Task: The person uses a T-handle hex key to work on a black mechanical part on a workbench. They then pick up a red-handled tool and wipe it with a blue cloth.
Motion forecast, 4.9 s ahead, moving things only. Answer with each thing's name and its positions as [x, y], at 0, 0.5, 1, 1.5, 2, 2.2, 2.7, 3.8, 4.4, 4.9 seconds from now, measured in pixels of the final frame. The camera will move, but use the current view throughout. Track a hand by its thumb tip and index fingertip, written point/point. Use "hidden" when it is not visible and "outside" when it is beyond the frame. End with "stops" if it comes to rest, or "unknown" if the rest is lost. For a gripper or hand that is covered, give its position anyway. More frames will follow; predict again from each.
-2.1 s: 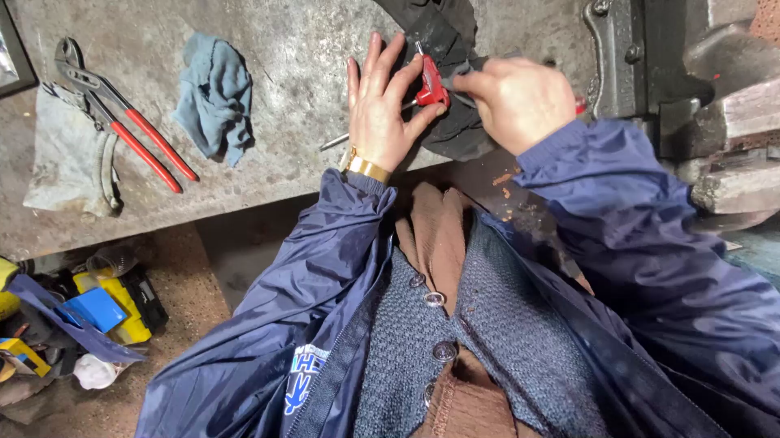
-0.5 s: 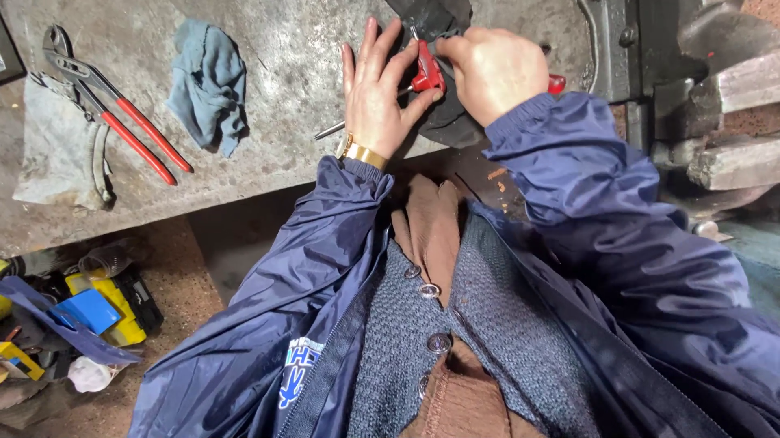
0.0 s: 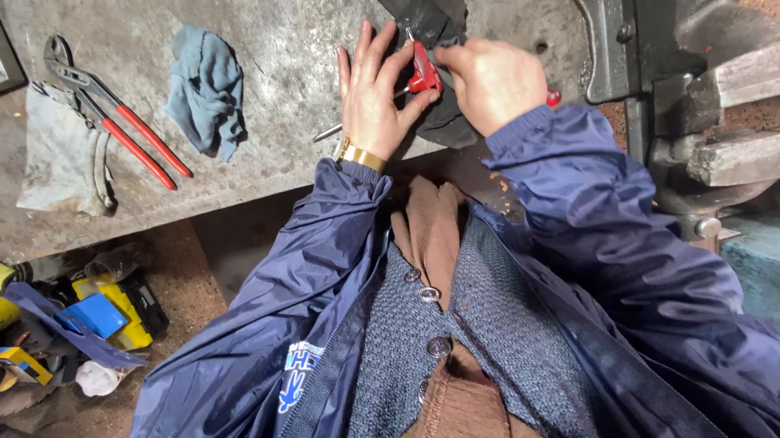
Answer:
right hand: [453, 66]/[438, 54] [441, 63]/[429, 48] [458, 83]/[437, 70] [442, 62]/[426, 50] [449, 77]/[431, 62] [447, 78]/[430, 65] [435, 68]/[426, 56] [441, 64]/[427, 51] [445, 85]/[428, 76] [438, 93]/[420, 81]

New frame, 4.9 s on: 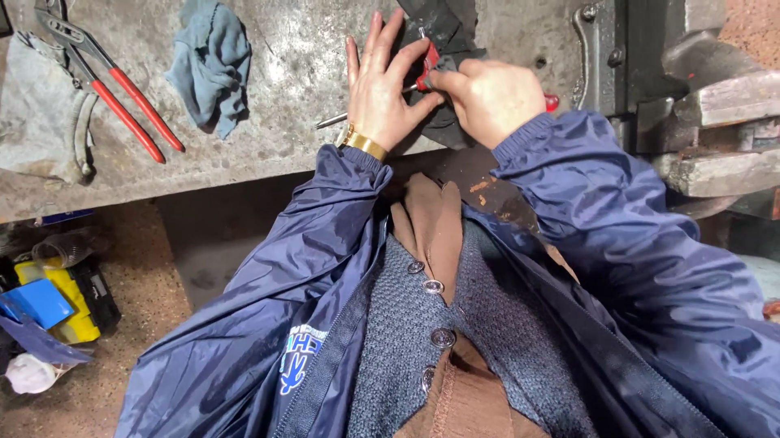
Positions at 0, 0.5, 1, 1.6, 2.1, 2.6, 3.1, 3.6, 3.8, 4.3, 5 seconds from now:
red T-handle hex key: [424, 79] [421, 84] [425, 78] [431, 78] [429, 79] [427, 80] [427, 81] [424, 79] [425, 81] [434, 81] [455, 72]
small blue-gray cloth: [444, 68] [435, 65] [444, 81] [453, 90] [448, 89] [442, 76] [433, 57] [440, 74] [427, 57] [478, 92] [482, 91]
left hand: [439, 98]/[428, 46] [437, 96]/[429, 46] [436, 100]/[429, 44] [436, 108]/[427, 41] [413, 94]/[411, 77] [411, 94]/[410, 89] [408, 94]/[409, 91] [409, 91]/[409, 91] [407, 91]/[407, 89] [390, 98]/[378, 84] [375, 104]/[370, 98]
right hand: [447, 91]/[431, 78] [436, 88]/[424, 75] [449, 101]/[430, 89] [464, 111]/[442, 97] [459, 90]/[447, 77] [456, 77]/[439, 62] [444, 52]/[432, 41] [454, 77]/[438, 59] [437, 61]/[425, 45] [491, 95]/[482, 79] [492, 97]/[484, 80]

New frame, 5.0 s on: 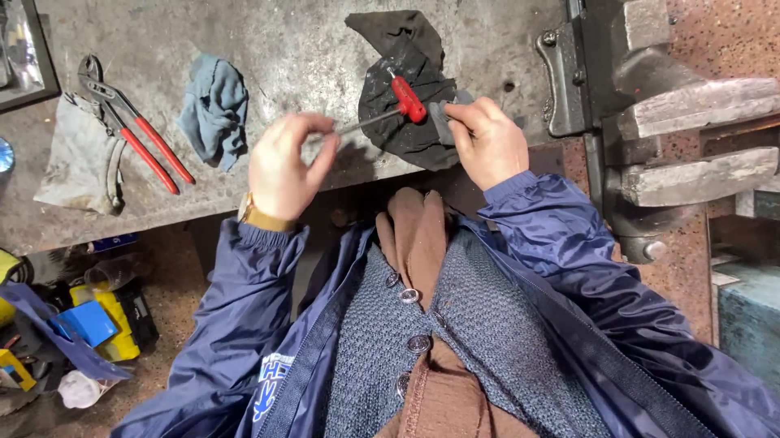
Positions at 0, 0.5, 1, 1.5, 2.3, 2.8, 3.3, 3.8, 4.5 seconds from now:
red T-handle hex key: [407, 106] [409, 96] [400, 100] [410, 89] [407, 96] [403, 98] [401, 96] [400, 98] [398, 101]
small blue-gray cloth: [444, 119] [448, 112] [410, 87] [418, 86] [419, 87] [406, 90] [415, 95] [406, 97] [405, 99]
left hand: [337, 138]/[331, 133] [401, 67]/[412, 69] [379, 26]/[391, 79] [374, 40]/[400, 101] [381, 34]/[395, 96] [377, 19]/[378, 74] [373, 14]/[374, 71] stops
right hand: [454, 124]/[444, 110] [460, 118]/[451, 99] [416, 104]/[406, 86] [426, 101]/[421, 97] [413, 104]/[406, 94] [413, 117]/[401, 95] [419, 118]/[405, 104] [416, 119]/[401, 103] [421, 123]/[398, 102]

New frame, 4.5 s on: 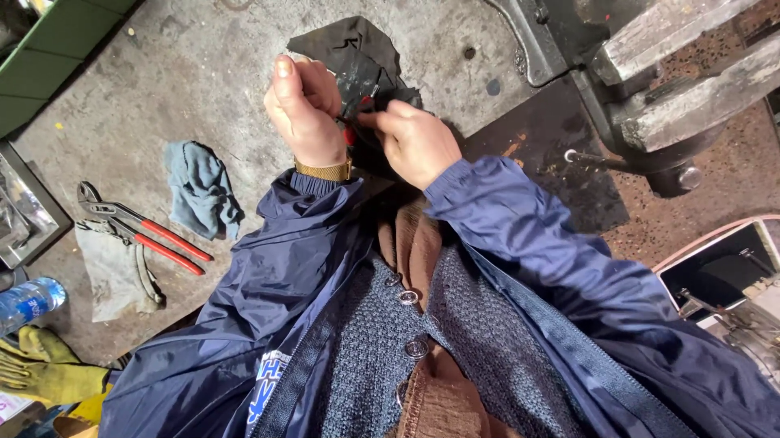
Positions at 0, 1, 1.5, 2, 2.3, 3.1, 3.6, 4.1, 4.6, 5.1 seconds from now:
small blue-gray cloth: [364, 112] [363, 107] [364, 113] [362, 114] [367, 124] [372, 110] [376, 98] [382, 100] [385, 104] [366, 122]
left hand: [285, 63]/[316, 109] [299, 69]/[324, 115] [288, 65]/[316, 112] [292, 68]/[318, 114] [283, 68]/[314, 112] [312, 75]/[335, 112] [323, 78]/[352, 121] [338, 84]/[354, 127] [348, 109]/[362, 149] [417, 210]/[402, 211]
right hand: [389, 130]/[358, 117] [370, 126]/[349, 116] [385, 135]/[363, 117] [374, 137]/[358, 116] [385, 151]/[366, 129] [375, 136]/[358, 112] [376, 126]/[365, 107] [378, 128]/[375, 112] [389, 133]/[371, 115] [381, 139]/[365, 119]

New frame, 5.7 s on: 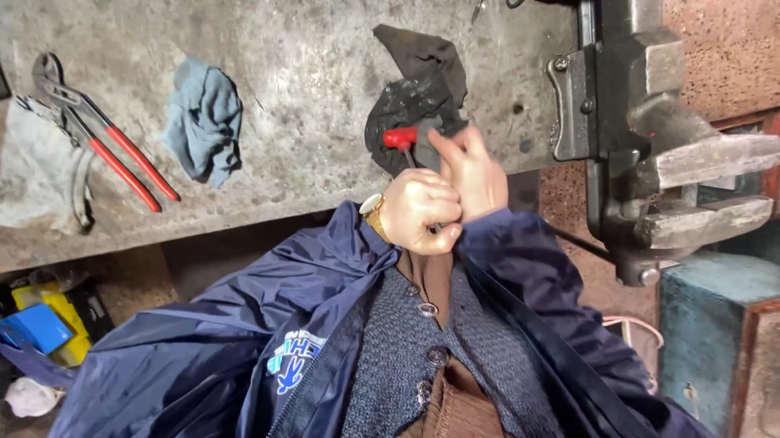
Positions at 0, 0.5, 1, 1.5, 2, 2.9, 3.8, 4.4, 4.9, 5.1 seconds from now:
red T-handle hex key: [402, 140] [397, 141] [381, 138] [389, 159] [387, 156] [367, 143] [375, 142] [383, 151] stops
small blue-gray cloth: [428, 141] [420, 140] [423, 148] [402, 143] [399, 141] [412, 147] [413, 146] [395, 135] stops
left hand: [464, 229]/[439, 224] [449, 236]/[430, 229] [444, 227]/[414, 229] [440, 218]/[421, 224] [438, 217]/[420, 223] [429, 213]/[416, 225] [430, 220]/[420, 224] [441, 223]/[422, 224] [449, 228]/[428, 225] [453, 230]/[427, 227]
right hand: [440, 158]/[429, 136] [434, 131]/[418, 124] [431, 141]/[418, 136] [412, 134]/[400, 137] [411, 134]/[398, 136] [422, 134]/[413, 131] [429, 138]/[419, 133] [400, 144]/[401, 136] [406, 142]/[409, 130] [397, 142]/[402, 132]

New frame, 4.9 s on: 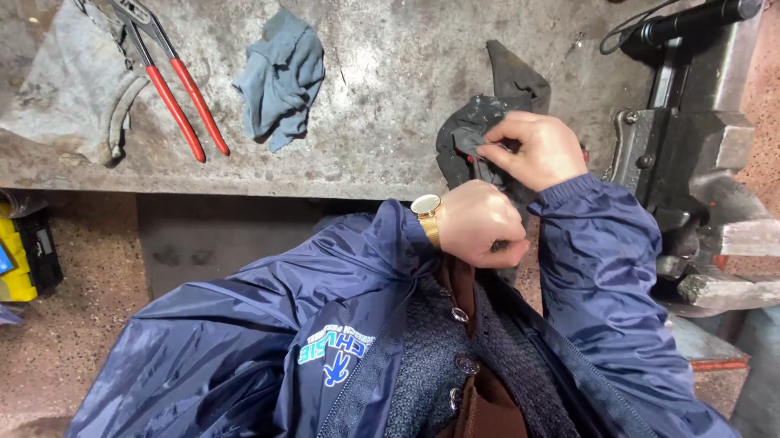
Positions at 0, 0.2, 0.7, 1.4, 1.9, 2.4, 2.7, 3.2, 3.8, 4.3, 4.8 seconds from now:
small blue-gray cloth: [473, 141] [466, 141] [474, 144] [480, 148] [468, 142] [494, 165] [489, 165] [487, 164] [504, 173] [486, 167] [507, 174]
left hand: [523, 247]/[499, 239] [525, 250]/[495, 240] [530, 269]/[496, 245] [528, 269]/[496, 248] [522, 262]/[491, 244] [510, 268]/[482, 249] [510, 264]/[480, 246] [513, 264]/[483, 246] [508, 268]/[479, 248] [516, 267]/[482, 249] [517, 260]/[486, 245]
right hand: [481, 152]/[487, 141] [472, 150]/[480, 141] [484, 154]/[499, 149] [488, 158]/[501, 153] [470, 149]/[483, 146] [497, 154]/[494, 141] [493, 156]/[491, 149] [477, 137]/[475, 131] [520, 163]/[516, 153] [491, 155]/[485, 146] [523, 169]/[519, 159]

